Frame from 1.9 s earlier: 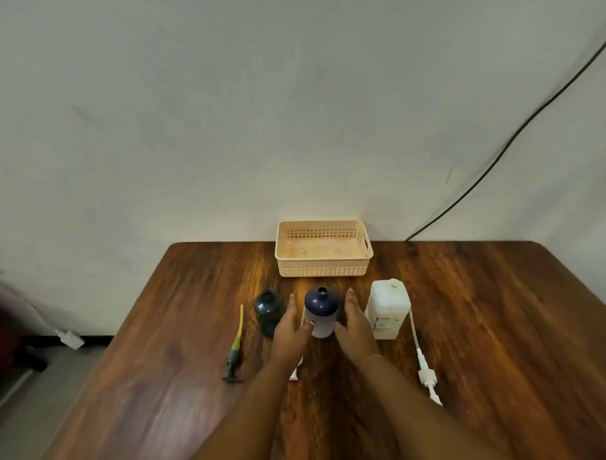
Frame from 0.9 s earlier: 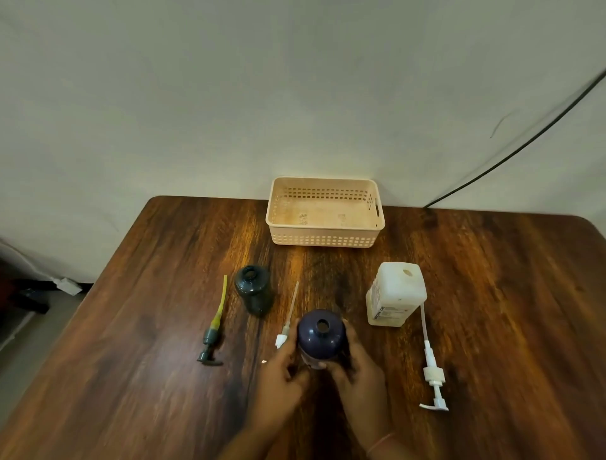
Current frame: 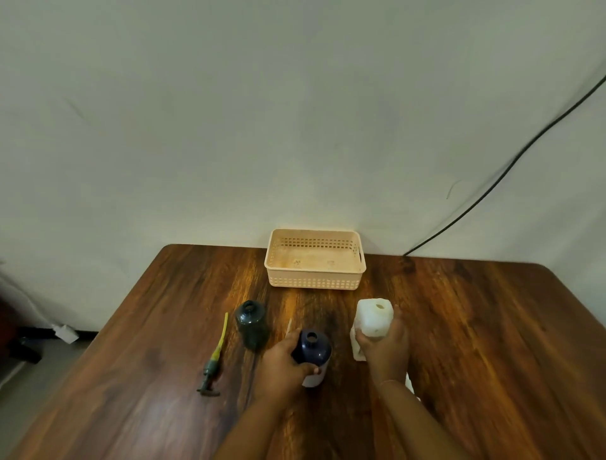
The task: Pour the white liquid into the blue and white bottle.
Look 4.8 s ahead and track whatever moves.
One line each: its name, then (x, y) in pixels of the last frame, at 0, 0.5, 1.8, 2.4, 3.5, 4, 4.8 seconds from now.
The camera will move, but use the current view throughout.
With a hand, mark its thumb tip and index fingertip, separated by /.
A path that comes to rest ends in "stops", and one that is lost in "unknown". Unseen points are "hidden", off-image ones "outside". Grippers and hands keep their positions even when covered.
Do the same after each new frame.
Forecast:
white square bottle: (371, 327) (374, 364) (369, 332) (369, 327) (369, 324) (369, 322) (371, 319)
left hand: (318, 371)/(301, 330) (320, 369)/(309, 338) (316, 356)/(310, 337) stops
right hand: (354, 330)/(394, 307) (353, 367)/(404, 346) (342, 367)/(345, 324) (342, 350)/(338, 311) (342, 343)/(336, 302) stops

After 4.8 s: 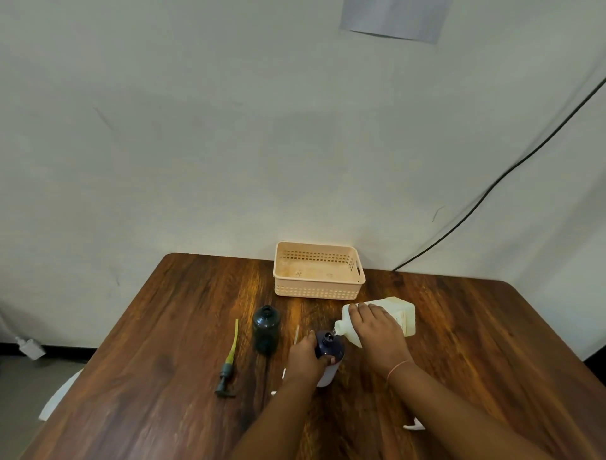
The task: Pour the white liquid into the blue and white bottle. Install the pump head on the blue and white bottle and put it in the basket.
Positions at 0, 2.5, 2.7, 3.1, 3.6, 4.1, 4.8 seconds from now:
white square bottle: (379, 321) (381, 352) stops
small white pump head: (285, 373) (285, 373) (285, 373) (288, 371) (298, 359) (347, 289) (328, 333)
left hand: (331, 355)/(321, 338) (262, 376)/(271, 363) (265, 392)/(280, 373) (285, 387)/(293, 376) (292, 358)/(299, 350) (335, 295)/(339, 299) (319, 346)/(324, 334)
right hand: (356, 341)/(349, 304) (292, 397)/(290, 361) (290, 396)/(293, 363) (291, 391)/(287, 362) (305, 356)/(302, 350) (352, 293)/(348, 282) (334, 334)/(330, 335)

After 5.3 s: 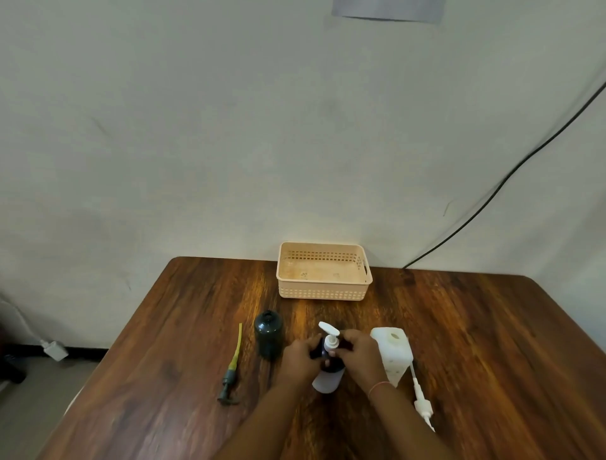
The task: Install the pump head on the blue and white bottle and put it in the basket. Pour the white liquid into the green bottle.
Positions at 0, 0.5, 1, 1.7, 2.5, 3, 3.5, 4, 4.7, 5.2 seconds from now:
blue and white bottle: (328, 368) (328, 369) (329, 368) (330, 368) (336, 325) (347, 257) (343, 267) stops
small white pump head: (330, 338) (333, 340) (331, 339) (334, 339) (340, 299) (349, 235) (348, 249) stops
left hand: (324, 353)/(326, 337) (322, 355)/(322, 335) (323, 354)/(328, 343) (323, 352)/(327, 341) (327, 323)/(327, 321) (336, 257)/(339, 253) (335, 267)/(338, 263) (335, 264)/(340, 262) (329, 315)/(320, 296) (315, 366)/(316, 356)
right hand: (334, 345)/(333, 333) (326, 351)/(339, 345) (328, 349)/(333, 330) (329, 351)/(337, 335) (340, 314)/(343, 311) (352, 251)/(354, 247) (350, 262)/(352, 257) (352, 260)/(352, 258) (342, 307)/(339, 301) (336, 357)/(343, 346)

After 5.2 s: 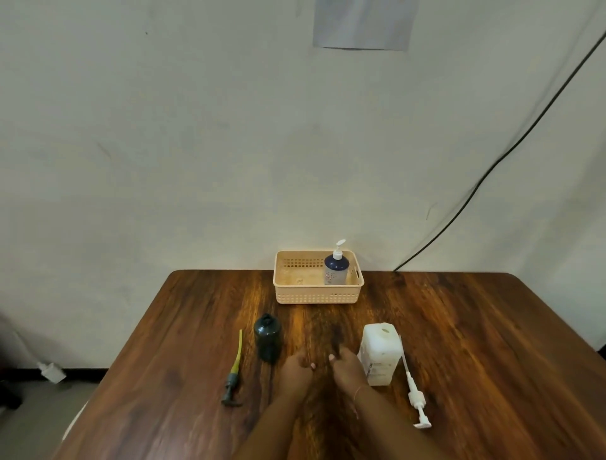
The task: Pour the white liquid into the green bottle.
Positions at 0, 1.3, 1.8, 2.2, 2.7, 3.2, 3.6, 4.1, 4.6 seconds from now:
white square bottle: (380, 354) (380, 354) (380, 354) (380, 354) (378, 351) (362, 345) (369, 340) (365, 328) (365, 321)
dark green bottle: (268, 338) (301, 335) (319, 355) stops
left hand: (311, 363)/(312, 354) (297, 343)/(293, 323) (321, 363)/(325, 352) (317, 362)/(319, 350) (311, 354)/(306, 331) (316, 350)/(309, 339) stops
right hand: (330, 354)/(337, 344) (301, 349)/(304, 323) (323, 371)/(327, 342) (334, 361)/(345, 333) (362, 347)/(398, 339) (339, 351)/(362, 325) (342, 352)/(341, 314) (337, 347)/(327, 310) (337, 344)/(326, 309)

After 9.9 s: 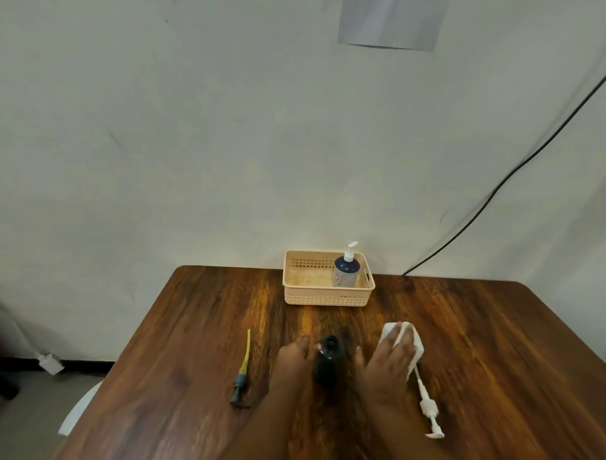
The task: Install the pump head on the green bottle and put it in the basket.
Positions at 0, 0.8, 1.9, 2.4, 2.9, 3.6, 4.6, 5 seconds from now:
green pump head with yellow tube: (241, 379) (242, 377) (351, 291) (352, 295) (340, 323) (334, 335) stops
left hand: (316, 347)/(314, 338) (241, 378)/(242, 378) (335, 296)/(339, 294) (336, 317)/(342, 309) (329, 348)/(326, 322) (332, 362)/(324, 332) stops
right hand: (355, 352)/(396, 327) (246, 396)/(239, 378) (350, 299)/(347, 294) (352, 302)/(348, 290) (339, 332)/(338, 321) (328, 351)/(330, 333) (330, 348)/(332, 329) (332, 355)/(340, 337)

